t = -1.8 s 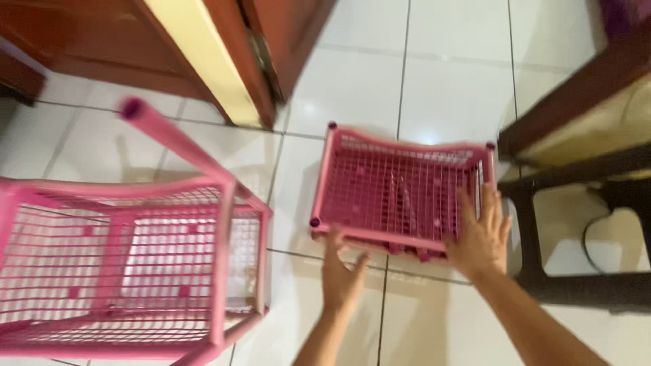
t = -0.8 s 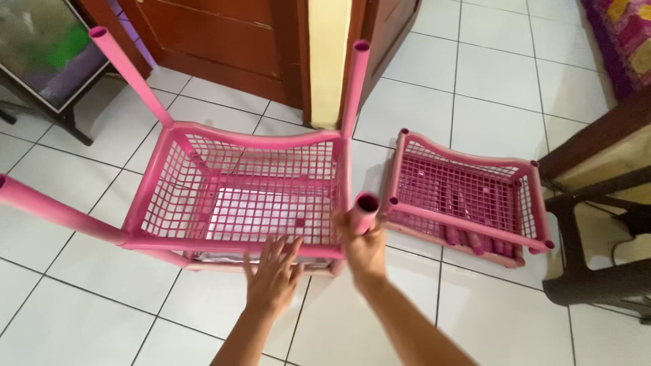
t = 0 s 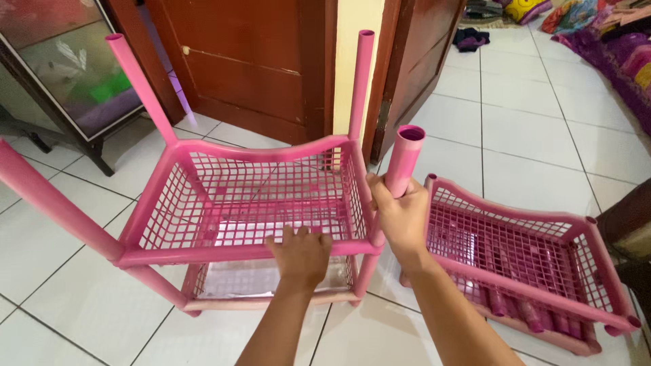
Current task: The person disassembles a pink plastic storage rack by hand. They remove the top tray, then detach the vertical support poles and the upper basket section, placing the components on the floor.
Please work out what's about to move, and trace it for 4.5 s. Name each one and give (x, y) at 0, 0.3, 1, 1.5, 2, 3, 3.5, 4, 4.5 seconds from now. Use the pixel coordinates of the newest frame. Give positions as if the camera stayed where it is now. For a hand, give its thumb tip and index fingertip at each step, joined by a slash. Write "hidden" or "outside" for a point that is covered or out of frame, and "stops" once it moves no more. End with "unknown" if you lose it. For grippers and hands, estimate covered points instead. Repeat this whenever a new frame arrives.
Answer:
pink two-tier plastic rack: (254, 213) (257, 216) (249, 215) (255, 212) (250, 208) (303, 202) stops
pink plastic support pole: (395, 183) (395, 189) (394, 184) (433, 173) (560, 206) (563, 226) (525, 253) (508, 240) (501, 247)
left hand: (325, 242)/(319, 246) (329, 237)/(318, 251) (327, 230)/(314, 248) (324, 233)/(313, 249) (337, 228)/(329, 209) (474, 285)/(477, 248) (466, 297)/(482, 255) (463, 287)/(486, 262) (398, 241)/(363, 200)
right hand: (373, 180)/(375, 195) (373, 186)/(376, 196) (376, 161)/(380, 182) (416, 153)/(421, 165) (558, 203)/(571, 191) (554, 235)/(585, 220) (522, 241)/(529, 252) (516, 262)/(519, 252) (497, 266)/(519, 240)

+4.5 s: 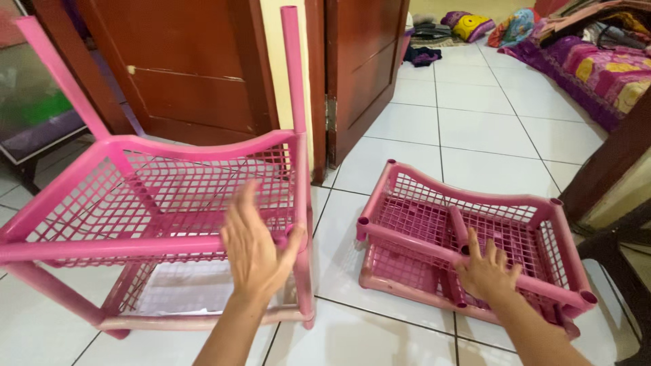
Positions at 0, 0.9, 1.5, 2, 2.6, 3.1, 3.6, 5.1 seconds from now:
pink two-tier plastic rack: (173, 219) (202, 214) (218, 203) (227, 216) (229, 215) (227, 213) stops
pink plastic support pole: (294, 69) (294, 69) (294, 69) (345, 160) (337, 175) (333, 177) (332, 179) (315, 172)
left hand: (310, 222)/(264, 179) (235, 298)/(226, 278) (266, 252)/(252, 224) (258, 256)/(238, 257) (238, 251)/(222, 262) (239, 254)/(223, 260) (238, 256)/(222, 266) (233, 252)/(219, 253)
right hand: (451, 255)/(470, 226) (288, 238)/(280, 207) (257, 246)/(255, 223) (298, 206)/(333, 195) (280, 200)/(291, 225) (282, 219)/(296, 220) (281, 205)/(291, 227) (269, 245)/(283, 230)

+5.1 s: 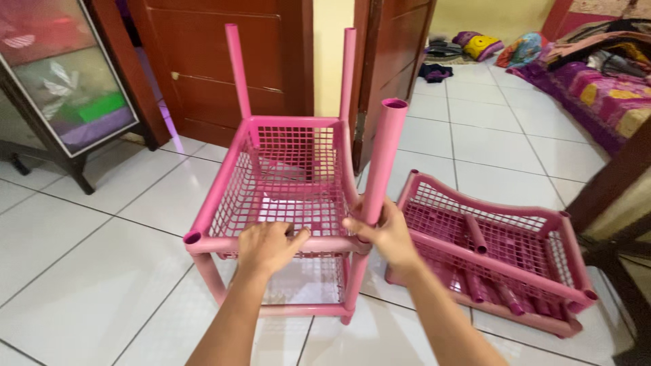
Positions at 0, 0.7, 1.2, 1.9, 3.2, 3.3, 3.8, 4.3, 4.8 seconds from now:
pink two-tier plastic rack: (285, 201) (286, 201) (274, 197) (274, 197) (268, 192) (269, 193) (275, 204) stops
pink plastic support pole: (380, 168) (428, 120) (561, 240) (489, 242) stops
pink plastic support pole: (347, 74) (347, 74) (347, 74) (347, 74) (347, 74) (347, 74) (347, 74) (425, 132) (432, 142)
left hand: (308, 232)/(290, 234) (306, 234)/(289, 236) (438, 255)/(433, 230) (458, 246)/(450, 210) (372, 205)/(353, 184) (363, 209)/(346, 195) (255, 220)/(240, 221) (360, 211)/(348, 213) (361, 214)/(349, 226)
right hand: (349, 224)/(358, 213) (422, 186)/(433, 162) (556, 262)/(562, 250) (527, 278)/(559, 248) (506, 259)/(528, 233) (487, 252)/(505, 225) (405, 211)/(423, 182) (397, 193)/(411, 184) (397, 159)/(405, 179)

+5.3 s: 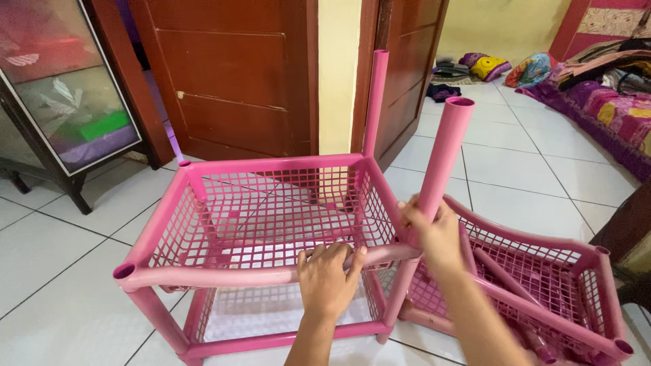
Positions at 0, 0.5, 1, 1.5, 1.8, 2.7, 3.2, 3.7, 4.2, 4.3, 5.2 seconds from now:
pink two-tier plastic rack: (275, 234) (271, 234) (274, 235) (267, 238) (269, 235) (291, 240) (291, 240) (291, 240) (246, 241) (255, 248) (246, 268)
pink plastic support pole: (437, 171) (439, 174) (449, 170) (441, 168) (444, 162) (554, 274) (557, 293) stops
pink plastic support pole: (374, 104) (374, 104) (374, 104) (374, 104) (374, 104) (374, 104) (374, 104) (374, 104) (374, 104) (374, 104) (404, 151)
left hand: (363, 250)/(349, 260) (362, 250)/(351, 263) (363, 253)/(347, 264) (360, 253)/(346, 262) (358, 252)/(342, 263) (509, 261)/(510, 241) (508, 325)/(516, 278) (425, 241)/(421, 203) (362, 258)/(347, 229) (356, 293)/(347, 262) (383, 244)/(366, 239)
right hand: (403, 208)/(411, 211) (397, 202)/(418, 208) (418, 213)/(424, 217) (406, 214)/(415, 202) (432, 206)/(408, 215) (563, 306)/(563, 288) (557, 313)/(567, 296) (523, 260)/(549, 237) (417, 247)/(426, 216) (401, 229)/(417, 200) (383, 184)/(392, 187)

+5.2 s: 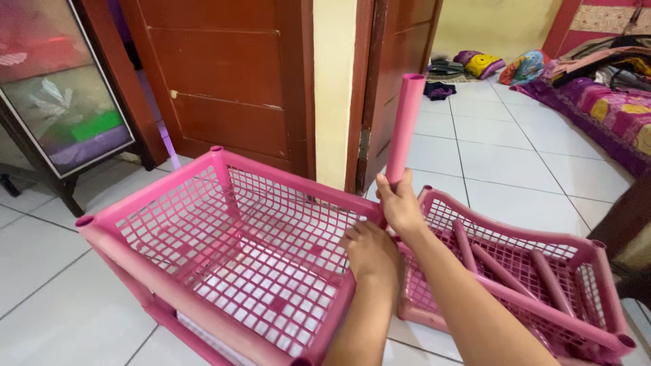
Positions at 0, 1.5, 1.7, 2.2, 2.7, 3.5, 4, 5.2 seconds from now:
pink two-tier plastic rack: (244, 259) (252, 248) (252, 247) (252, 250) (251, 243) (248, 250) (265, 244) (266, 244)
pink plastic support pole: (401, 142) (406, 146) (407, 146) (406, 147) (422, 155) (404, 151) (412, 157) (410, 150)
left hand: (380, 235)/(364, 230) (390, 233)/(376, 235) (386, 236)/(376, 234) (379, 236)/(372, 234) (383, 243)/(379, 240) (379, 241)/(368, 239) (389, 248)/(368, 247) (389, 250)/(368, 250)
right hand: (380, 175)/(389, 178) (376, 152)/(388, 169) (380, 165)/(399, 170) (373, 168)/(382, 189) (388, 194)/(406, 200) (376, 172)/(383, 194) (380, 189)/(393, 199) (378, 190)/(398, 200)

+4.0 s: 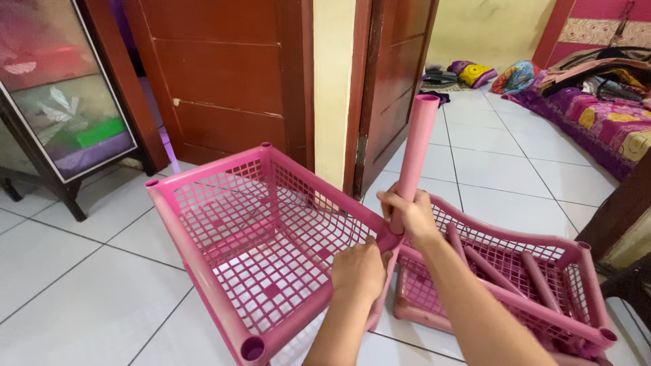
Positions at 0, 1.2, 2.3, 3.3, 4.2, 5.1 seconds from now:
pink two-tier plastic rack: (270, 249) (272, 249) (291, 256) (291, 256) (257, 275) (280, 271)
pink plastic support pole: (411, 165) (409, 159) (558, 269) (588, 279) (572, 302) (572, 302)
left hand: (389, 253)/(369, 252) (389, 255)/(369, 255) (471, 269)/(475, 240) (419, 270)/(401, 219) (322, 281)/(310, 263) (228, 334)/(180, 305)
right hand: (380, 196)/(393, 205) (378, 196)/(398, 206) (554, 279)/(551, 267) (543, 300)/(578, 270) (374, 260)/(378, 242) (366, 297)/(367, 284)

